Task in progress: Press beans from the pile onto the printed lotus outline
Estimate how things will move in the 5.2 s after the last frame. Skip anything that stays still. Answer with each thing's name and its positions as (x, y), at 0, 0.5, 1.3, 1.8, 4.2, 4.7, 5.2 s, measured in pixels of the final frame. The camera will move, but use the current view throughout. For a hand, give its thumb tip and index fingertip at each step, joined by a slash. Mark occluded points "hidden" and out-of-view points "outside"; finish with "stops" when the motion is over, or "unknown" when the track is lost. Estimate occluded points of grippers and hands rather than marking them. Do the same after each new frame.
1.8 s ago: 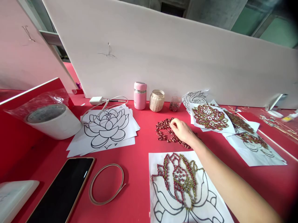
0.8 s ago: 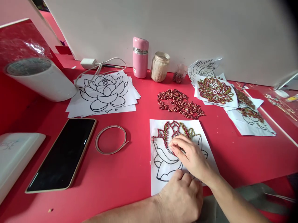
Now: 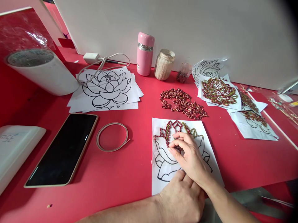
red speckled bean: hidden hidden hidden hidden hidden (180, 105) (188, 100)
left hand: (203, 203)/(204, 190) (203, 200)/(203, 189) (203, 204)/(201, 190) (203, 193)/(200, 188) unknown
right hand: (172, 148)/(171, 148) (175, 148)/(174, 150) (174, 146)/(174, 148) (189, 135)/(189, 132) (187, 103)/(184, 103) (181, 105)/(181, 107) (190, 101)/(189, 102)

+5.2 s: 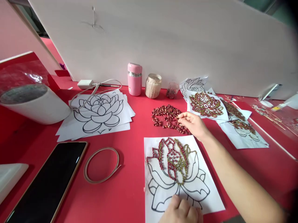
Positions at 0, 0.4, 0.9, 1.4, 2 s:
red speckled bean: (178, 118) (170, 154) (164, 172) stops
left hand: (196, 208)/(194, 213) outside/(200, 216) outside/(202, 218) outside/(205, 218) outside/(200, 219)
right hand: (180, 119)/(179, 119) (173, 157)/(171, 156) (169, 174)/(166, 176) (167, 174)/(165, 174) (167, 169)/(167, 170)

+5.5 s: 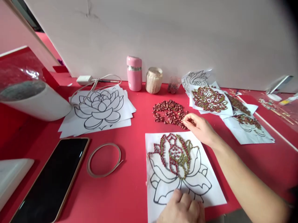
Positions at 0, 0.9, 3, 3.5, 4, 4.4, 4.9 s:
red speckled bean: (183, 121) (167, 168) (164, 167) (164, 167) (164, 167) hidden hidden
red speckled bean: hidden hidden hidden (176, 120) (180, 119) (169, 165) (166, 170)
right hand: (184, 123)/(184, 125) (171, 168)/(169, 170) (179, 121)/(178, 124) (178, 120)/(178, 123) (182, 120)/(182, 124) (175, 165)/(174, 170) (171, 170)/(169, 174)

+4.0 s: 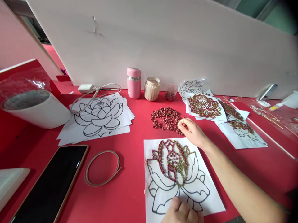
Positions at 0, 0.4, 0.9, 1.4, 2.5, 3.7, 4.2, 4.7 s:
red speckled bean: (178, 125) (169, 170) (166, 175) (165, 175) stops
red speckled bean: hidden hidden hidden hidden hidden hidden (171, 121) (179, 121)
left hand: (198, 209)/(194, 214) (202, 220)/(201, 218) outside/(206, 217) outside/(204, 221) (202, 221)/(204, 222) unknown
right hand: (180, 125)/(180, 129) (174, 170)/(173, 175) (170, 175)/(169, 180) (169, 174)/(168, 178) (168, 173)/(170, 172) (176, 120)/(174, 122) (174, 121)/(172, 123) (180, 121)/(180, 124)

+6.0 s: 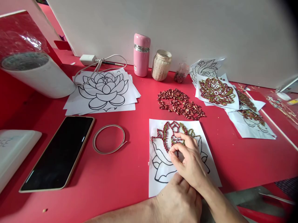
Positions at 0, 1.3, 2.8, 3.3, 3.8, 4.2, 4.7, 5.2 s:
red speckled bean: hidden hidden hidden (177, 100) (187, 104) (174, 149) (171, 153) (171, 152)
right hand: (174, 152)/(173, 154) (172, 151)/(171, 150) (186, 100)/(183, 100) (181, 98)/(179, 101) (189, 104)/(189, 107) (180, 149)/(178, 150) (175, 153)/(174, 156) (175, 153)/(175, 153)

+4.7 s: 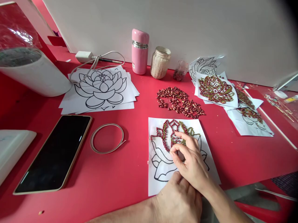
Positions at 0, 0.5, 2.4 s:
right hand: (175, 152)/(173, 155) (174, 152)/(174, 152) (184, 96)/(182, 99)

